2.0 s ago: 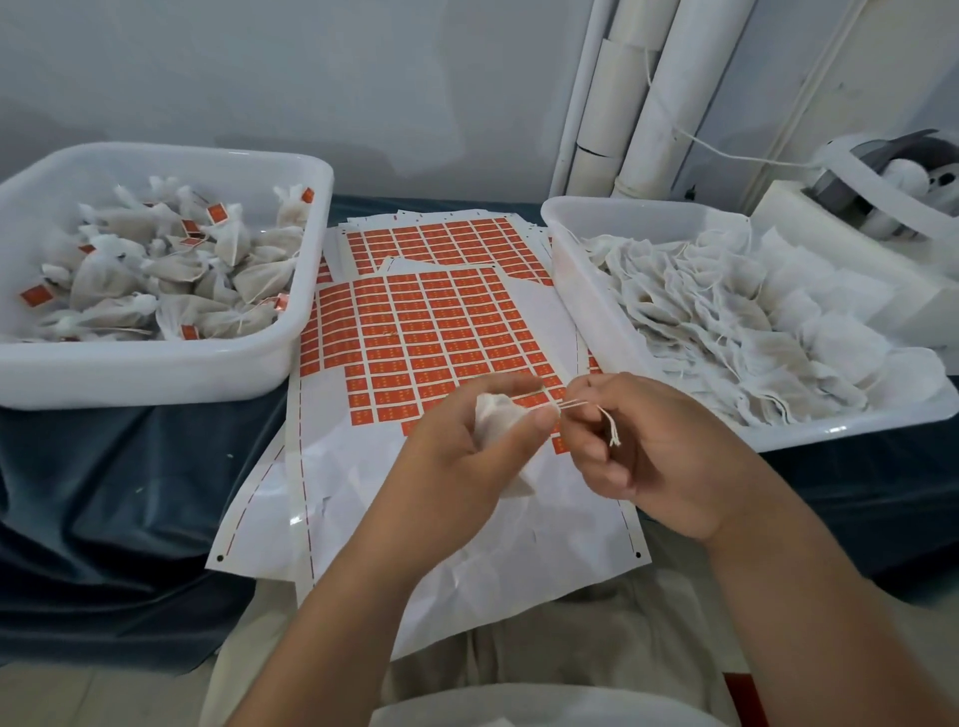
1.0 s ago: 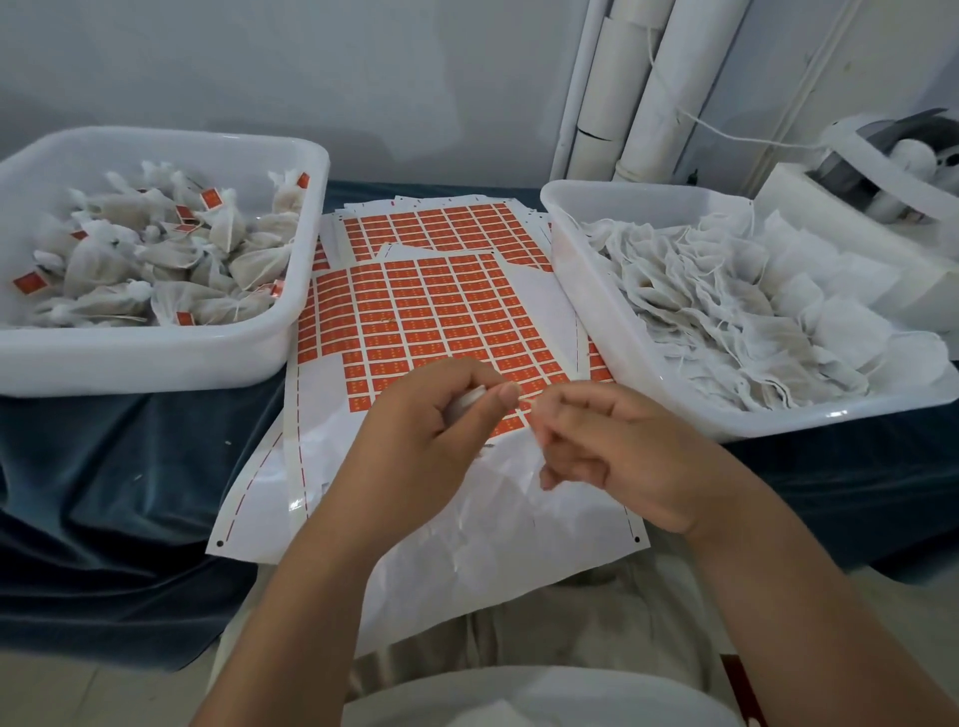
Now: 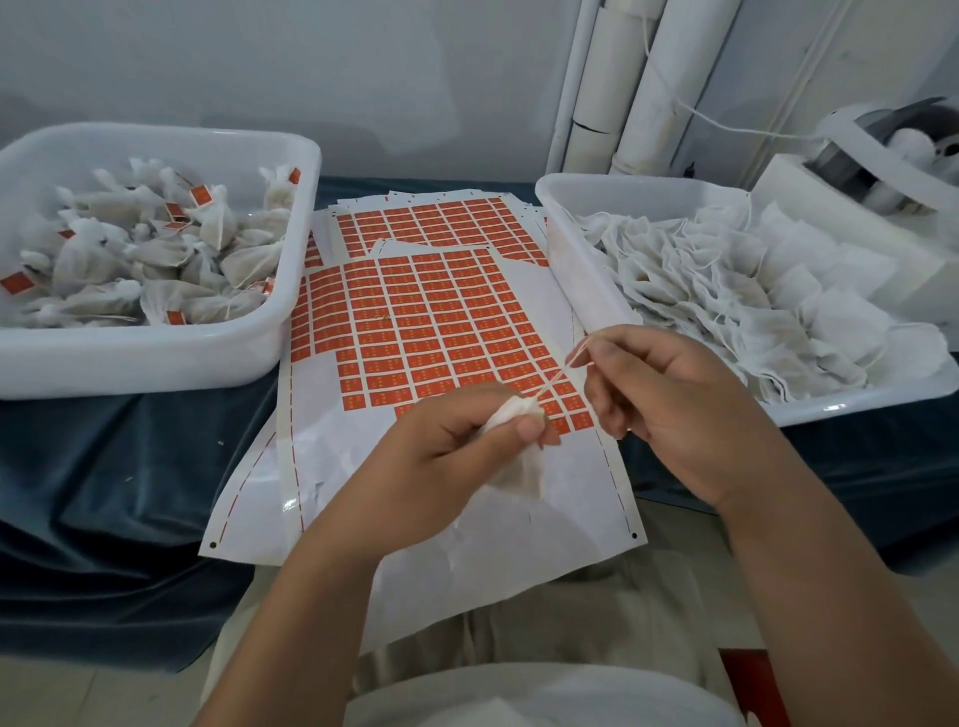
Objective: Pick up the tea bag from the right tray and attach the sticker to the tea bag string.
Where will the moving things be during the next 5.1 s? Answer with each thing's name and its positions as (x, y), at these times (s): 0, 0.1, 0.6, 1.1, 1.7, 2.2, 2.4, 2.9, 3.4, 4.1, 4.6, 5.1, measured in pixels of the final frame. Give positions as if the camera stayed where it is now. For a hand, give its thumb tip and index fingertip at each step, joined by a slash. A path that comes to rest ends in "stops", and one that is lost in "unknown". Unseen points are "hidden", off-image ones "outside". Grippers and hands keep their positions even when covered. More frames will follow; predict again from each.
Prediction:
white tea bag with string: (517, 442) (524, 446) (497, 413) (512, 436) (511, 462) (516, 467) (509, 456) (480, 486) (473, 478) (478, 487) (467, 488) (453, 483)
left hand: (534, 397)/(562, 424) (547, 399)/(581, 412) (506, 363)/(543, 363) (520, 422)/(538, 447) (531, 409)/(561, 455) (541, 416)/(578, 462) (524, 395)/(580, 430) (506, 405)/(529, 470) (490, 396)/(513, 451) (525, 408)/(533, 468) (504, 404)/(524, 465) (485, 388)/(502, 456)
right hand: (600, 341)/(566, 367) (578, 347)/(552, 376) (520, 410)/(517, 447) (532, 433)/(533, 439) (548, 379)/(532, 384) (527, 404)/(524, 411) (535, 400)/(528, 404) (533, 429)/(529, 433) (531, 412)/(521, 426) (545, 411)/(518, 435) (529, 420)/(537, 421) (529, 416)/(513, 406)

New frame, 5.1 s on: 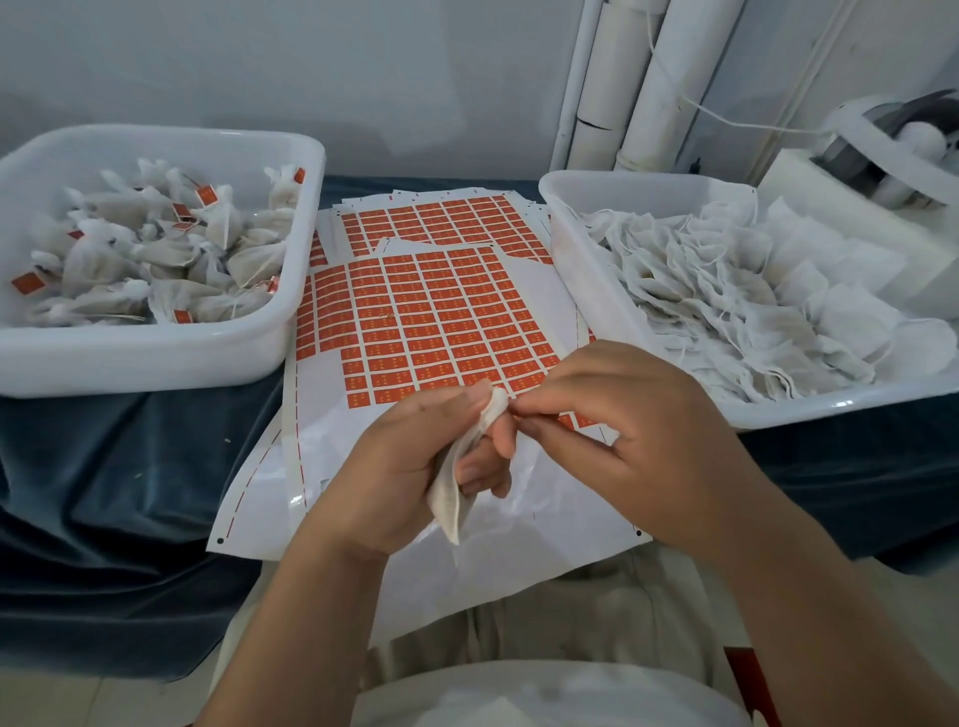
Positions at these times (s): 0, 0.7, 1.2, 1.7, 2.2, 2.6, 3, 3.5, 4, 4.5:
white tea bag with string: (457, 480) (489, 456) (494, 435) (480, 455) (496, 447) (488, 450) (500, 426) (518, 446) (509, 450) (566, 451)
left hand: (489, 385)/(506, 453) (506, 370)/(542, 412) (522, 380)/(545, 369) (469, 344)/(497, 391) (489, 349)/(530, 370) (486, 356)/(512, 402) (505, 373)/(516, 385) (530, 402)/(546, 410) (521, 372)/(536, 394) (545, 375)/(568, 414)
right hand: (533, 413)/(516, 403) (543, 413)/(534, 429) (562, 399)/(534, 413) (551, 409)/(537, 415) (551, 366)/(513, 364) (552, 355)/(546, 359) (555, 361)/(565, 368) (527, 376)/(555, 431) (533, 384)/(520, 403) (613, 320)/(639, 367)

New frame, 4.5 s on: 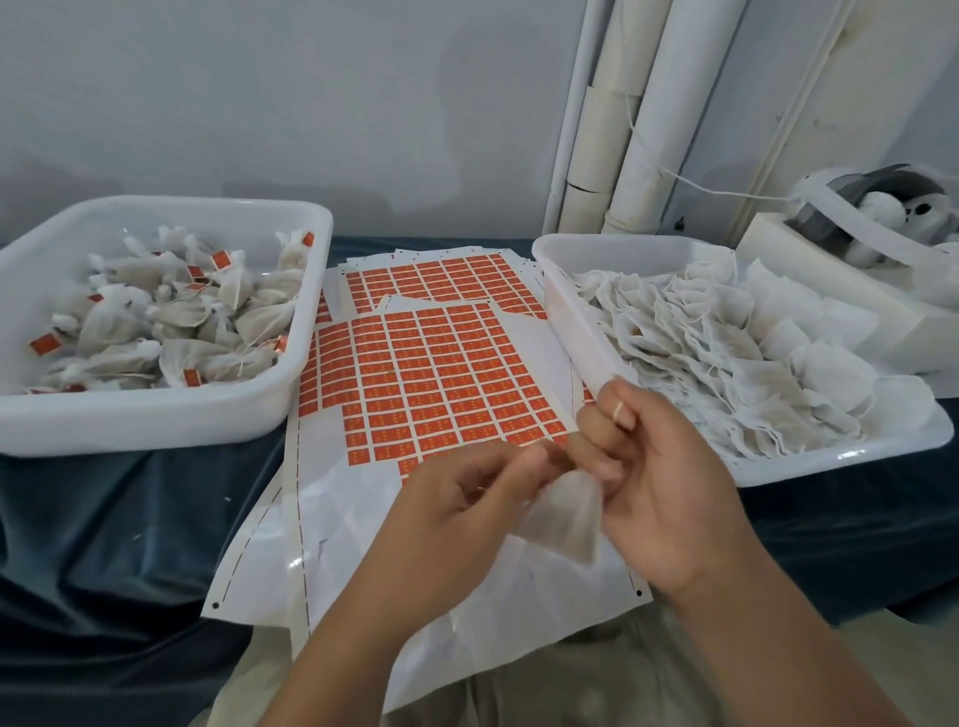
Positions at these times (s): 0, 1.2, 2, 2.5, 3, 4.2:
white tea bag with string: (560, 514) (620, 551) hidden hidden hidden hidden
sheet of orange stickers: (437, 454) (430, 449) (444, 462) (441, 456) (436, 452) (418, 444)
small orange sticker: hidden (541, 408) (541, 408) (541, 408) (535, 409) (539, 446)
left hand: (538, 440)/(562, 476) (483, 439)/(469, 427) (617, 570)/(632, 555) (493, 471)/(413, 442) (481, 481)/(402, 478) (451, 510)/(447, 495)
right hand: (602, 385)/(628, 431) (536, 422)/(556, 419) (564, 392)/(532, 399) (559, 404)/(530, 405) (536, 428)/(541, 420) (547, 438)/(546, 471)

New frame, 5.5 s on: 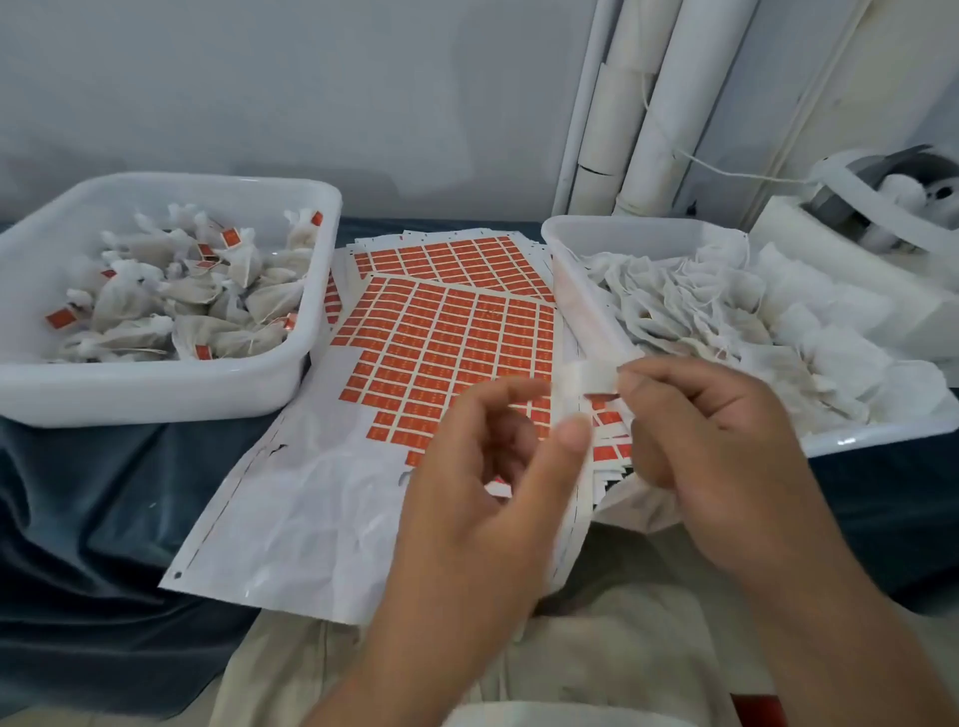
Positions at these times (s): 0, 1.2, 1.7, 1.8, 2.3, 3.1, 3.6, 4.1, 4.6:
white tea bag with string: (637, 505) (527, 537) (509, 506) (499, 526) hidden hidden (454, 535) (453, 543) (469, 540)
small orange sticker: (593, 378) (506, 409) (526, 433) (528, 439) (533, 462) (529, 445) (531, 452) (535, 462) (534, 440)
left hand: (610, 411)/(599, 404) (481, 410)/(516, 431) (512, 418)/(517, 439) (507, 421)/(515, 447) (508, 416)/(532, 450) (497, 388)/(538, 443) (528, 414)/(544, 438) (531, 431)/(540, 453) (524, 415)/(533, 425)
right hand: (624, 379)/(594, 391) (513, 436)/(511, 365) (569, 390)/(556, 342) (559, 398)/(550, 345) (548, 411)/(540, 354) (550, 398)/(547, 370) (557, 392)/(546, 371) (554, 395)/(540, 373) (559, 370)/(557, 337)

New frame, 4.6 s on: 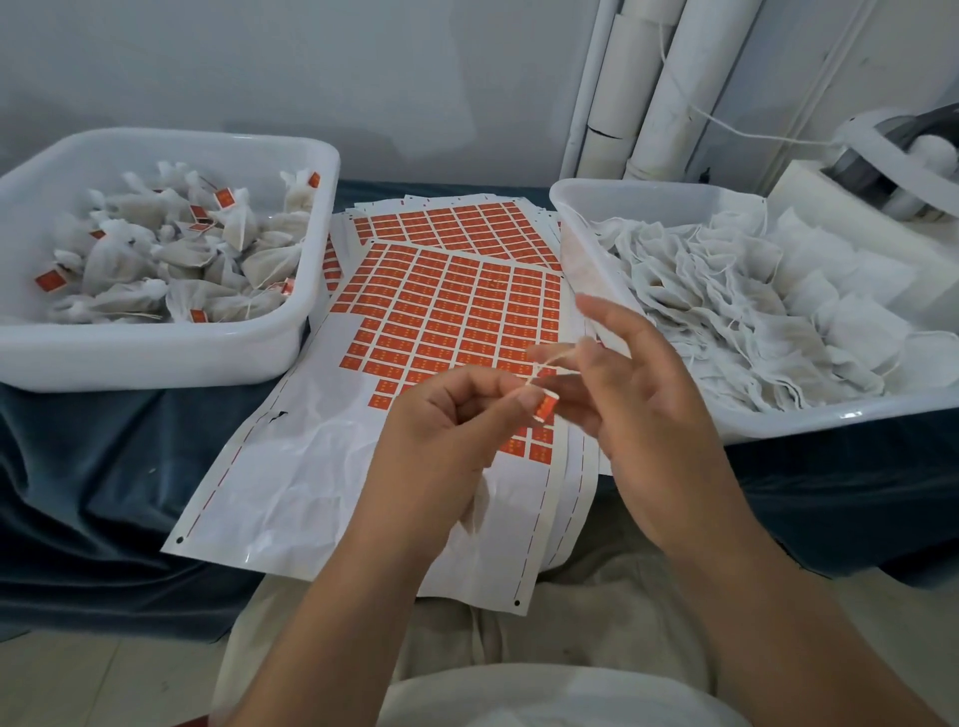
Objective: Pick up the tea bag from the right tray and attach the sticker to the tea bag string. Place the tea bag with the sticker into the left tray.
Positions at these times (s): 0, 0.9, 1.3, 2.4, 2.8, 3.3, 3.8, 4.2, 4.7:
white tea bag with string: (475, 507) (490, 497) (492, 490) (311, 322) (256, 271) stops
sheet of orange stickers: (408, 412) (408, 412) (408, 412) (408, 412) (423, 406) (443, 407) (454, 405) (454, 396) (454, 396)
white tea bag with string: hidden hidden hidden hidden hidden hidden (682, 256) (592, 334) (504, 379)
left hand: (533, 380)/(542, 391) (523, 376)/(541, 398) (525, 381)/(546, 402) (315, 203)/(324, 207) (520, 521)/(505, 398) (563, 468)/(522, 382) (565, 457)/(523, 388) (564, 368)/(536, 305) (503, 335)/(541, 337)
right hand: (572, 333)/(569, 298) (541, 375)/(541, 424) (557, 392)/(549, 434) (572, 375)/(553, 396) (753, 289)/(737, 315) (675, 295)/(683, 288) (725, 210)/(715, 241) (608, 295)/(597, 333) (562, 330)/(539, 345)

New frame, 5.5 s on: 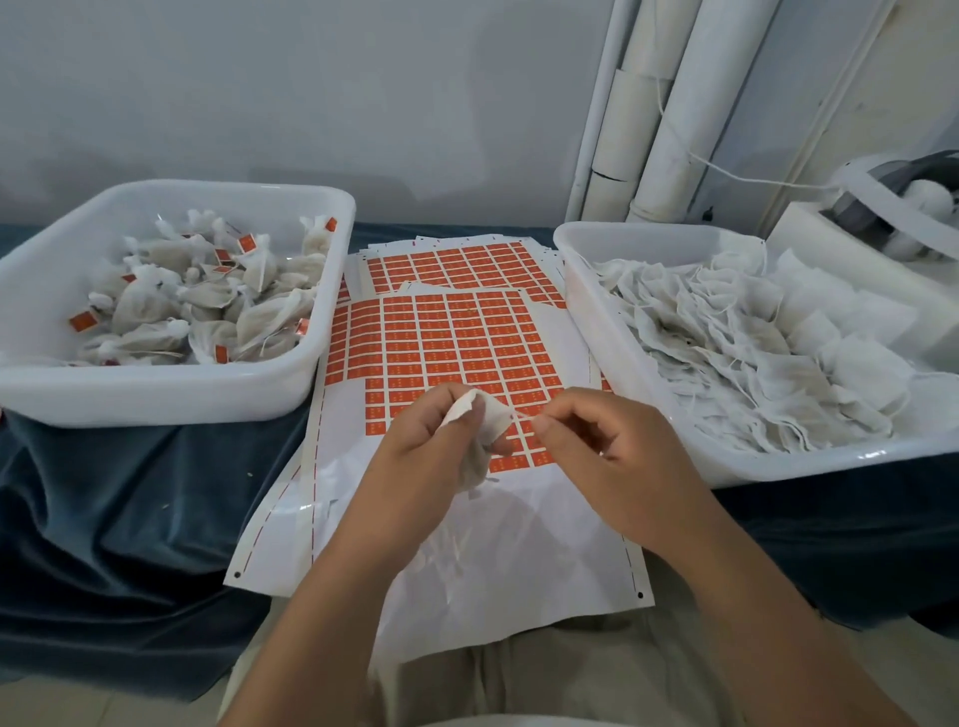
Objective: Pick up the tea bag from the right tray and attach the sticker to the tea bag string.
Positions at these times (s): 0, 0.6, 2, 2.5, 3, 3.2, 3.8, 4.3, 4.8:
white tea bag with string: (479, 432) (493, 461) (540, 451) (531, 459) (543, 487) (541, 509) (525, 482) (496, 457) (484, 527)
left hand: (477, 385)/(497, 403) (518, 410)/(525, 457) (548, 432)/(563, 486) (543, 426)/(542, 492) (559, 445)/(592, 487) (570, 475)/(579, 486) (544, 433)/(576, 427) (509, 403)/(539, 416) (526, 484)/(524, 514)
right hand: (535, 421)/(534, 444) (583, 391)/(611, 424) (629, 349)/(627, 370) (636, 345)/(632, 362) (630, 343)/(608, 365) (614, 349)/(586, 367) (553, 396)/(529, 414) (521, 445)/(510, 469) (527, 486)/(536, 480)

